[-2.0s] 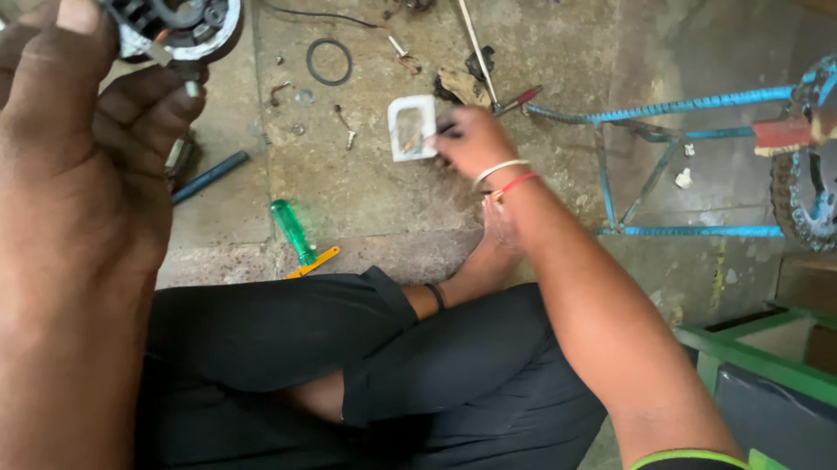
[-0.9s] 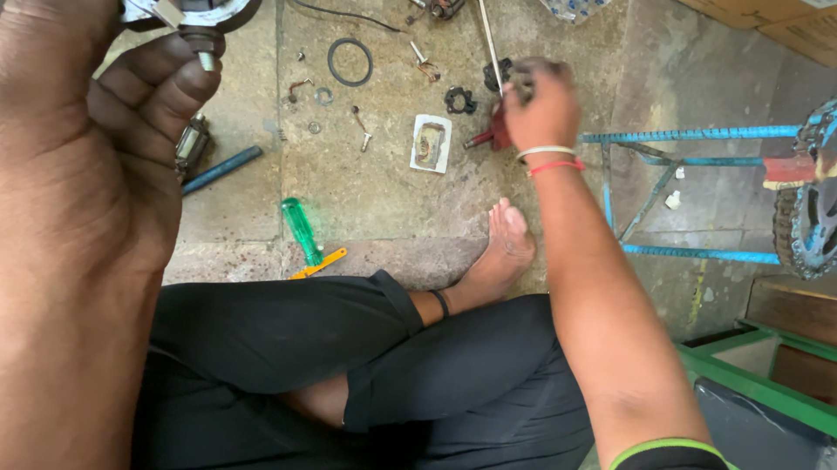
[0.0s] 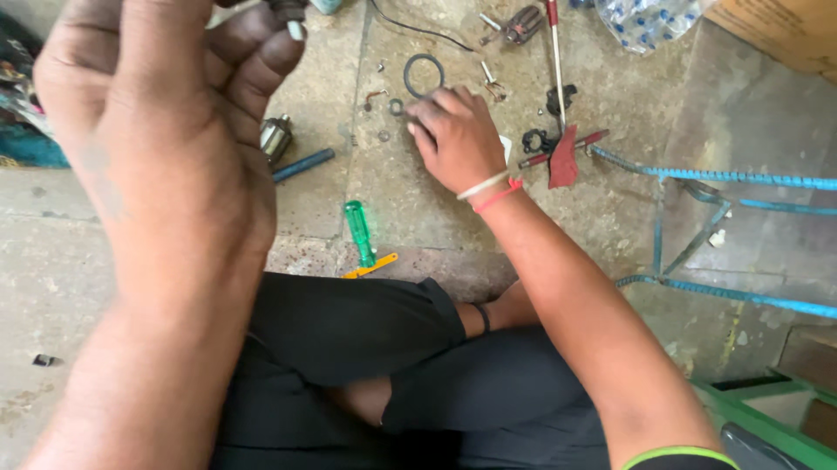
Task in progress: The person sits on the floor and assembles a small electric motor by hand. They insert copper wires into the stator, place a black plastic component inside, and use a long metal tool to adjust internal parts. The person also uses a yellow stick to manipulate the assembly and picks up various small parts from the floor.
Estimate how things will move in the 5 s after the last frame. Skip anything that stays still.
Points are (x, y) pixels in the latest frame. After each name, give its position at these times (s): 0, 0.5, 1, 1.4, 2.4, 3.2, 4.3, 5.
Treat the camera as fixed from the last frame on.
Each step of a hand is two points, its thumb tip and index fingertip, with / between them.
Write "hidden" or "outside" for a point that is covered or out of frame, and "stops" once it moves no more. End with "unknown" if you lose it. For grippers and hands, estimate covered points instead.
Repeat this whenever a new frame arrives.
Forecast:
round metal motor end housing with black brush holder: (268, 7) (306, 13) (395, 47) (492, 115) (542, 219) (540, 263) (519, 262) (522, 268)
small silver screw: hidden hidden (572, 243) (581, 289) (605, 258) (600, 264) (575, 275) hidden
left hand: outside outside (321, 22)/(342, 20) (423, 131)/(446, 99) (508, 232)/(523, 187) (509, 271)/(517, 238) (503, 310)/(519, 229) (512, 318)/(529, 234)
right hand: (413, 127)/(410, 115) (420, 86)/(421, 75) (596, 254)/(582, 231) (605, 290)/(593, 277) (609, 269)/(631, 261) (609, 262)/(624, 253) (592, 283)/(605, 274) (545, 295)/(553, 288)

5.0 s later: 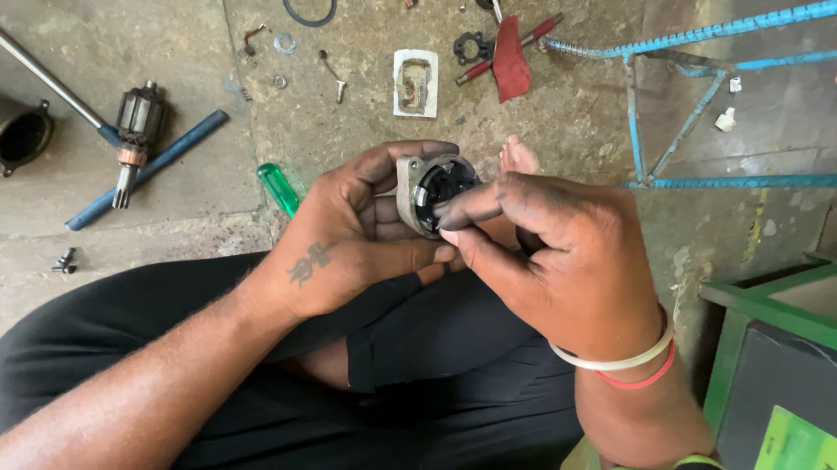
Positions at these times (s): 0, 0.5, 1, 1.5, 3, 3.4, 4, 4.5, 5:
round metal motor end housing with black brush holder: (441, 195) (445, 195) (438, 198) (437, 193) (410, 146) (418, 146) (425, 155) (419, 149) (414, 146)
small silver screw: hidden hidden hidden hidden hidden hidden (418, 176) (486, 174) (490, 153)
left hand: (435, 254)/(445, 153) (447, 251)/(442, 152) (445, 253)/(442, 157) (443, 247)/(442, 151) (379, 151)/(399, 107) (387, 151)/(410, 106) (398, 162)/(420, 119) (388, 153)/(415, 103) (380, 149)/(410, 101)
right hand: (456, 221)/(459, 211) (456, 217)/(456, 214) (439, 227)/(446, 209) (444, 224)/(442, 217) (424, 200)/(416, 174) (435, 201)/(428, 169) (434, 182)/(432, 161) (510, 175)/(508, 177) (514, 157)/(505, 138)

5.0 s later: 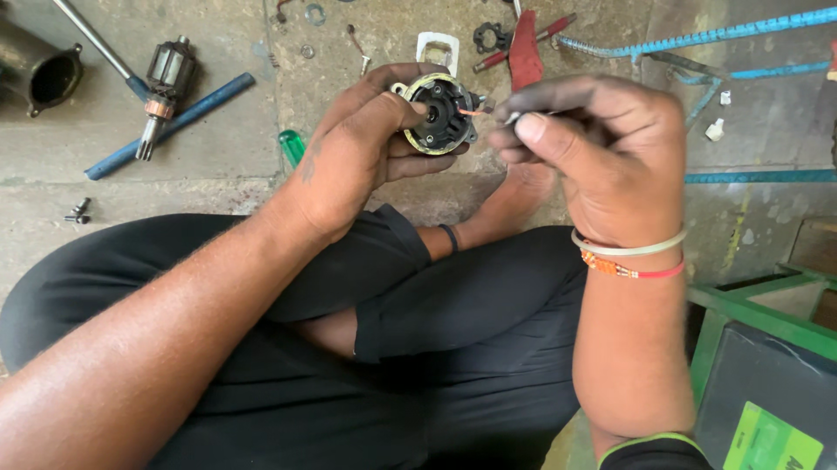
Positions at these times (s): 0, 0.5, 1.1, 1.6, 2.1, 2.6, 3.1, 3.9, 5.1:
round metal motor end housing with black brush holder: (437, 114) (436, 139) (426, 151) (448, 113) (464, 101) (469, 103) (465, 110) (467, 110) (458, 93)
small silver screw: (511, 119) hidden hidden (508, 146) hidden hidden hidden hidden hidden
left hand: (406, 110)/(435, 72) (417, 127)/(445, 104) (412, 111)/(445, 118) (421, 72)/(462, 91) (433, 59)/(470, 68) (437, 59)/(488, 74) (440, 62)/(488, 85) (446, 53)/(498, 87) (426, 35)/(489, 70)
right hand: (534, 123)/(527, 105) (465, 167)/(463, 147) (442, 166)/(440, 129) (518, 143)/(502, 135) (539, 136)/(527, 118) (479, 133)/(497, 114) (470, 141)/(475, 114) (484, 127)/(477, 102) (464, 133)/(465, 90)

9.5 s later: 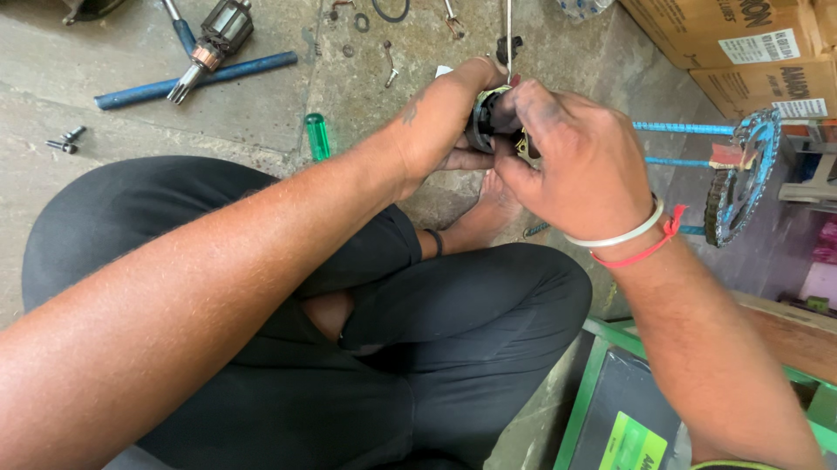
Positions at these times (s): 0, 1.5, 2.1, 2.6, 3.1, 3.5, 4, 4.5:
round metal motor end housing with black brush holder: (493, 120) (493, 125) (492, 123) (452, 100) (468, 168) (483, 228) (493, 244) (480, 212)
long yellow-sleeved screwdriver: hidden hidden hidden hidden (459, 298) (518, 327) (757, 422) (627, 360)
left hand: (491, 68)/(521, 98) (490, 70)/(522, 110) (489, 70)/(518, 109) (442, 94)/(451, 94) unknown
right hand: (499, 150)/(515, 112) (499, 145)/(514, 108) (503, 146)/(512, 108) (613, 242)/(619, 243) (443, 334)/(452, 332) (515, 346)/(518, 323) (750, 435)/(749, 417) (639, 417)/(679, 384)

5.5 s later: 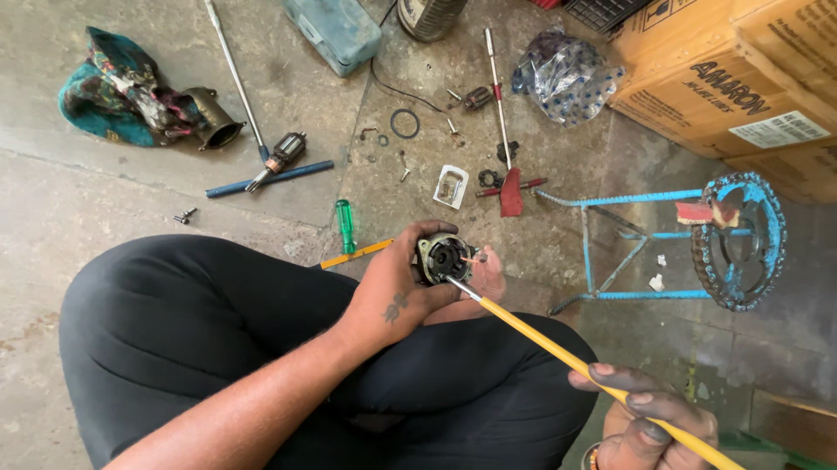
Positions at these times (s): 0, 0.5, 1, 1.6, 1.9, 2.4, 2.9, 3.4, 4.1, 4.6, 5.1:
round metal motor end housing with black brush holder: (443, 258) (455, 270) (457, 260) (446, 252) (442, 258) (440, 261) (435, 260) (432, 256) (424, 224) (401, 207) (286, 82)
long yellow-sleeved screwdriver: (608, 383) (626, 388) (649, 296) (631, 295) (623, 310) (643, 324) (617, 307) (626, 286) (621, 310) (587, 302) (498, 195)
left hand: (460, 293)/(447, 232) (464, 306)/(456, 241) (481, 298)/(458, 231) (472, 286)/(448, 223) (463, 296)/(447, 228) (457, 297)/(445, 230) (455, 296)/(439, 230) (449, 292)/(437, 230) (436, 254)/(423, 193) (401, 203)/(402, 182) (268, 69)/(270, 62)
right hand: (654, 424)/(638, 397) (664, 418)/(657, 382) (617, 277)/(657, 252) (562, 278)/(597, 251) (547, 302)/(556, 268) (550, 298)/(559, 265) (539, 284)/(559, 258) (512, 286)/(496, 260) (502, 276)/(513, 259) (492, 261)/(502, 254) (475, 222)/(477, 221)

